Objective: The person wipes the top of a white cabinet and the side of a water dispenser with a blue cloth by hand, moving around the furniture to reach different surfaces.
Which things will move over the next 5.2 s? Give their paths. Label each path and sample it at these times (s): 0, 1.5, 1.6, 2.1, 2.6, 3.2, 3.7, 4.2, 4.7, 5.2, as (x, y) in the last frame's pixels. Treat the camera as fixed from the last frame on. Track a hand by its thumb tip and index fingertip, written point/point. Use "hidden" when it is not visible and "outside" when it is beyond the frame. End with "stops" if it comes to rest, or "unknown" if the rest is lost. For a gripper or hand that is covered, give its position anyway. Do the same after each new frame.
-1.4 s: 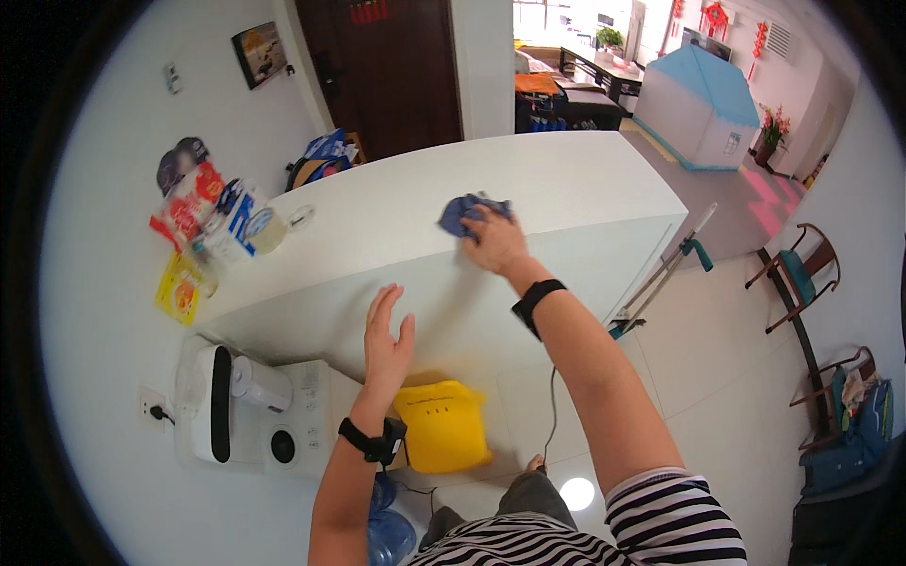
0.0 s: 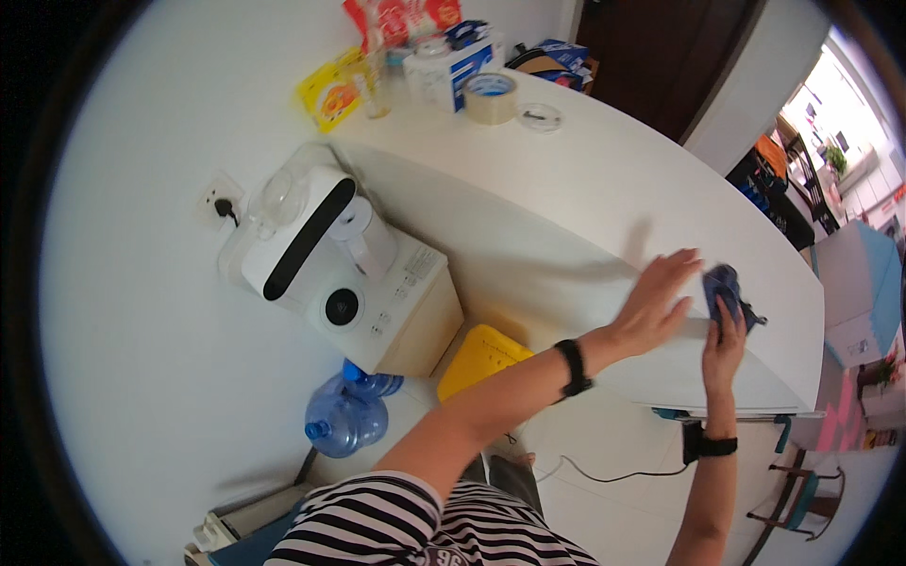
blue cloth: (726, 296) (459, 214) (462, 218) (462, 227) (492, 270) (513, 232) (496, 222) (500, 276) (511, 274) (492, 231)
left hand: (679, 298)/(692, 260) (382, 325)/(370, 305) (387, 325)/(375, 307) (454, 378)/(434, 363) (474, 433)/(453, 424) (517, 484)/(503, 472) (529, 454)/(523, 442) (533, 433)/(527, 424) (536, 450)/(531, 442) (544, 451)/(539, 442)
right hand: (715, 322)/(719, 298) (479, 237)/(471, 231) (482, 241)/(474, 234) (483, 248)/(460, 245) (511, 286)/(496, 281) (536, 244)/(518, 235) (515, 235)/(489, 231) (513, 286)/(498, 281) (528, 270)/(511, 268) (501, 232)/(493, 223)

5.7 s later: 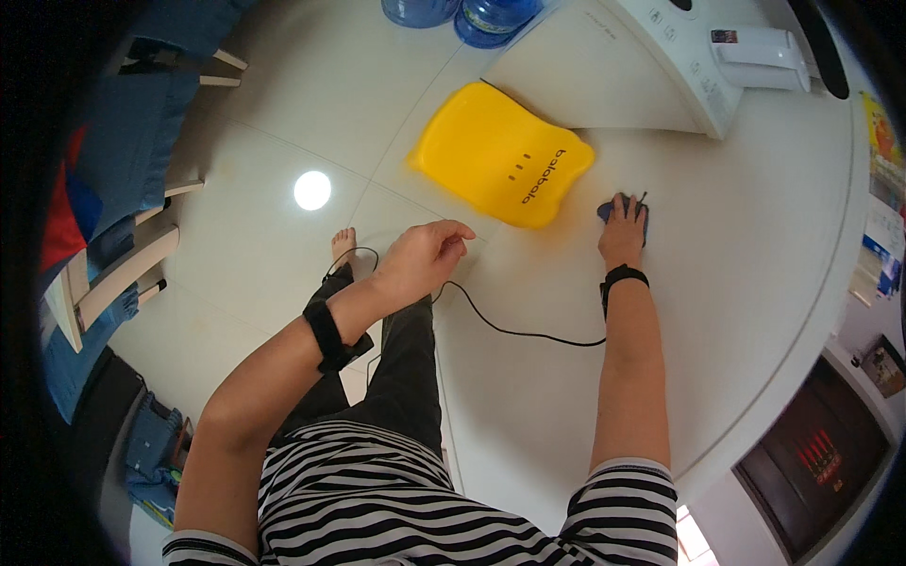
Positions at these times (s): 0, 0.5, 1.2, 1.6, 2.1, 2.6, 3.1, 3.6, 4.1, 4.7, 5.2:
blue cloth: (620, 214) (600, 246) (739, 268) (596, 269) (540, 294) (634, 304) (692, 362) (550, 308) (501, 342) (628, 394) (590, 412)
left hand: (459, 248)/(468, 240) (445, 252)/(456, 241) (405, 306)/(420, 291) (405, 318)/(415, 304) (434, 312)/(444, 296) (425, 346)/(438, 331) (387, 350)/(404, 336) (402, 330)/(412, 319) (410, 340)/(420, 329) (375, 393)/(393, 381) (367, 402)/(383, 392)
right hand: (612, 225)/(616, 207) (595, 266)/(599, 255) (716, 295)/(734, 274) (585, 288)/(595, 270) (534, 315)/(539, 304) (619, 331)/(630, 316) (664, 387)/(681, 373) (539, 330)/(546, 316) (495, 358)/(499, 350) (605, 416)/(620, 401) (565, 433)/(580, 420)

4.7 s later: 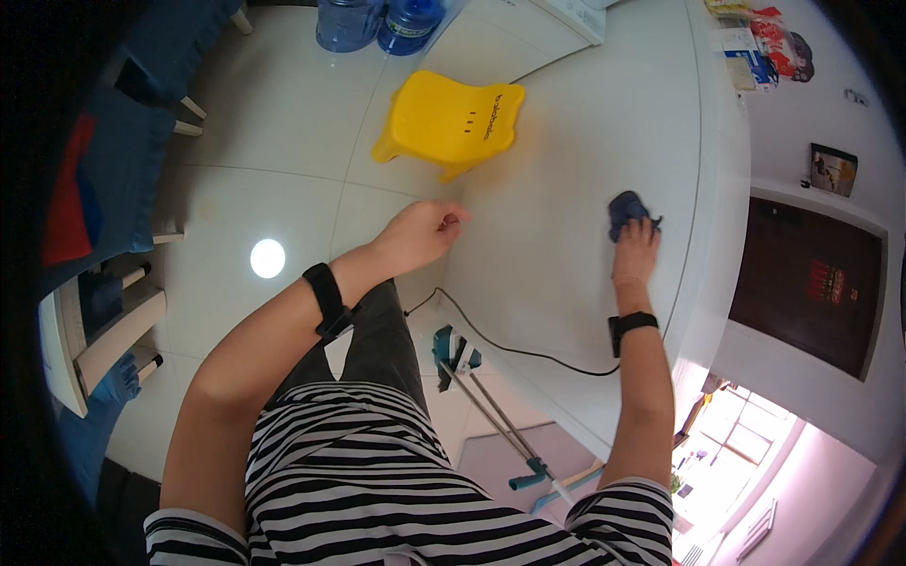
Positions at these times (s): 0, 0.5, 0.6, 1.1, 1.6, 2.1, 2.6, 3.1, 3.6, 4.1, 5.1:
blue cloth: (630, 215) (612, 247) (580, 252) (500, 292) (529, 286) (643, 285) (531, 311) (485, 333) (552, 346) (607, 395) (477, 359)
left hand: (455, 230)/(464, 222) (441, 267)/(450, 258) (431, 265)/(438, 257) (459, 283)/(463, 274) (475, 290)/(480, 281) (466, 311)/(477, 300) (466, 314)/(472, 305) (450, 313)/(452, 305) (484, 358)/(487, 348) (479, 380)/(489, 371) (457, 317)/(458, 310)
right hand: (624, 241)/(628, 227) (603, 276)/(608, 260) (574, 279)/(579, 263) (496, 309)/(498, 300) (526, 307)/(528, 299) (632, 313)/(637, 299) (523, 337)/(528, 322) (480, 350)/(481, 345) (544, 371)/(548, 357) (590, 418)/(599, 406) (470, 371)/(471, 368)

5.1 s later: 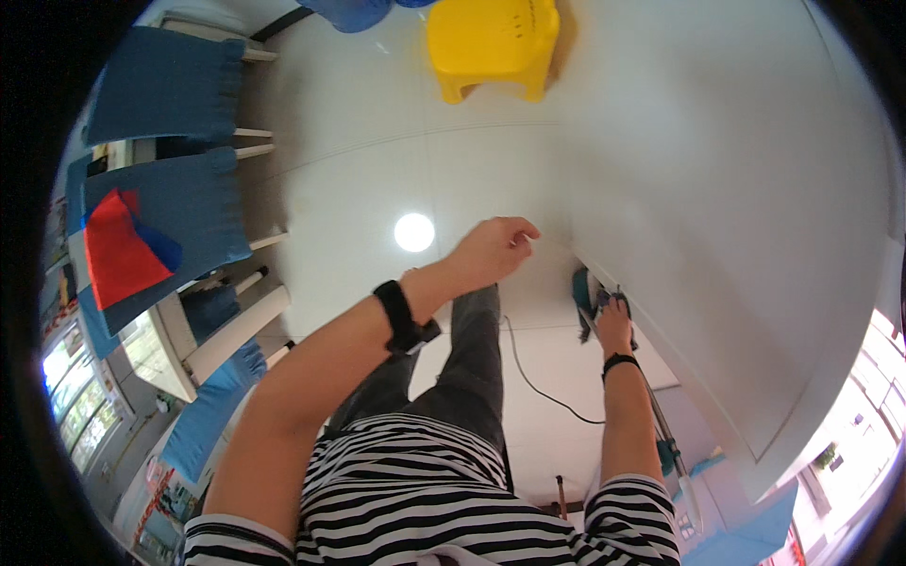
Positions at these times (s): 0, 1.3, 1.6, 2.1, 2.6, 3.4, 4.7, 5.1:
blue cloth: (613, 303) (766, 443) (771, 548) (675, 555) (715, 501) (834, 391) (666, 283) (711, 308)
left hand: (529, 248)/(534, 238) (493, 395)/(515, 382) (591, 471)/(619, 453) outside outside (879, 396)/(898, 356) (850, 407)/(887, 359) (845, 386)/(884, 350)
right hand: (604, 319)/(607, 314) (742, 452)/(746, 445) (739, 551)/(758, 553) (675, 561)/(691, 556) (711, 507)/(723, 497) (822, 392)/(843, 395) (680, 272)/(679, 262) (731, 296)/(724, 278)

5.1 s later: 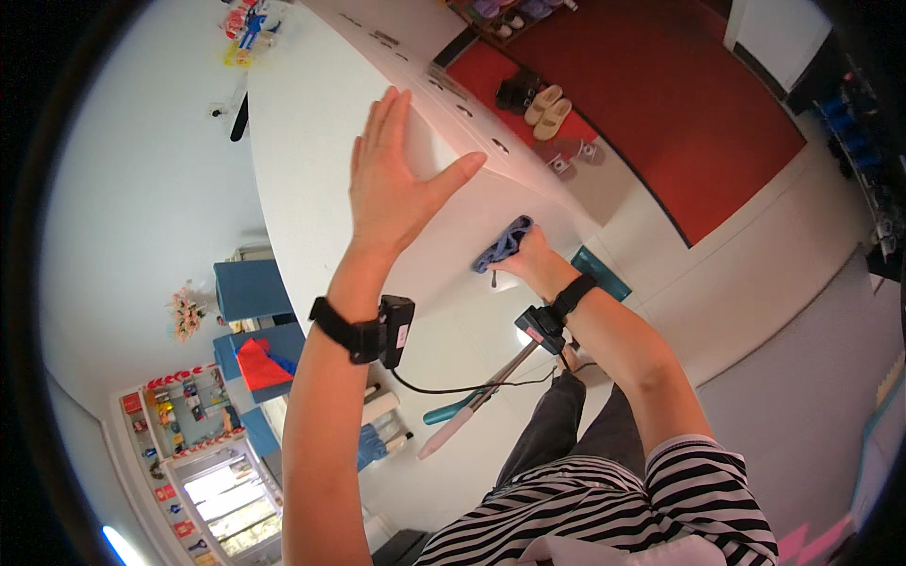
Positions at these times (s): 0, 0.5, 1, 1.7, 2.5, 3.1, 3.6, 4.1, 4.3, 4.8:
blue cloth: (504, 243) (448, 213) (485, 253) (512, 281) (460, 252) (595, 148) (455, 143) (555, 193) (552, 193) (460, 121)
left hand: (475, 161)/(402, 93) (420, 127)/(413, 97) (385, 221)/(367, 179) (380, 232)/(360, 191) (394, 204)/(391, 162) (394, 124)/(357, 121) (411, 88)/(370, 105) (435, 91)/(370, 97) (441, 85)/(374, 95) (433, 71)/(382, 89)
right hand: (520, 219)/(493, 216) (474, 186)/(440, 185) (497, 229)/(475, 231) (527, 254)/(508, 257) (463, 218)/(434, 223) (597, 122)/(587, 121) (468, 168)/(454, 139) (548, 190)/(554, 196) (548, 193)/(553, 198) (466, 129)/(455, 126)

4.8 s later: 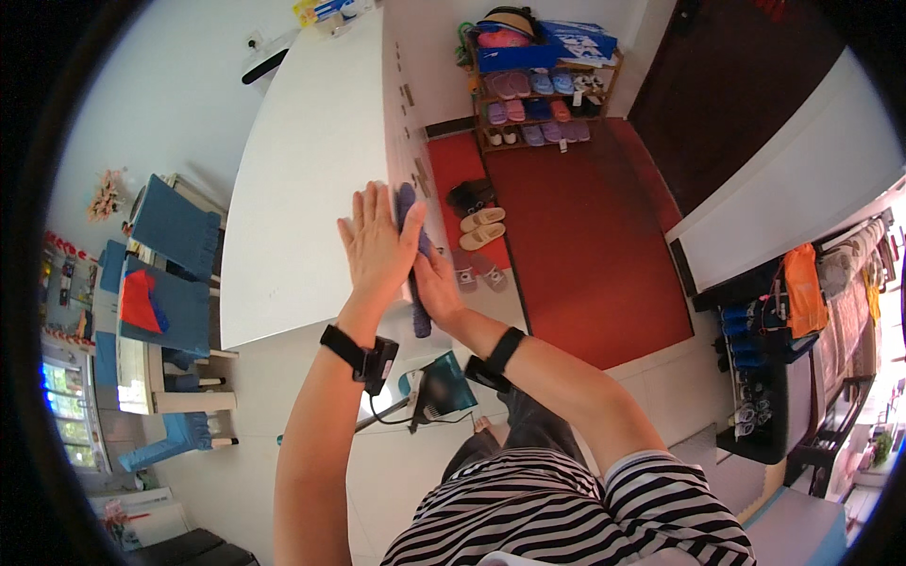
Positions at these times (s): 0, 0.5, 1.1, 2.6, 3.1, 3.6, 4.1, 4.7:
blue cloth: (413, 241) (408, 237) (389, 216) (418, 281) (383, 134) (386, 126) (398, 162) (374, 68)
left hand: (421, 208)/(380, 186) (371, 176)/(351, 186) (355, 100)/(326, 120) (370, 118)/(341, 112) (373, 98)/(343, 113) (373, 71)/(344, 77) (380, 62)/(350, 76) (372, 43)/(341, 56)
right hand: (414, 252)/(407, 240) (409, 247)/(411, 231) (395, 233)/(395, 213) (414, 273)/(410, 281) (380, 140)/(382, 131) (383, 130)/(387, 123) (395, 159)/(400, 158) (371, 68)/(373, 62)

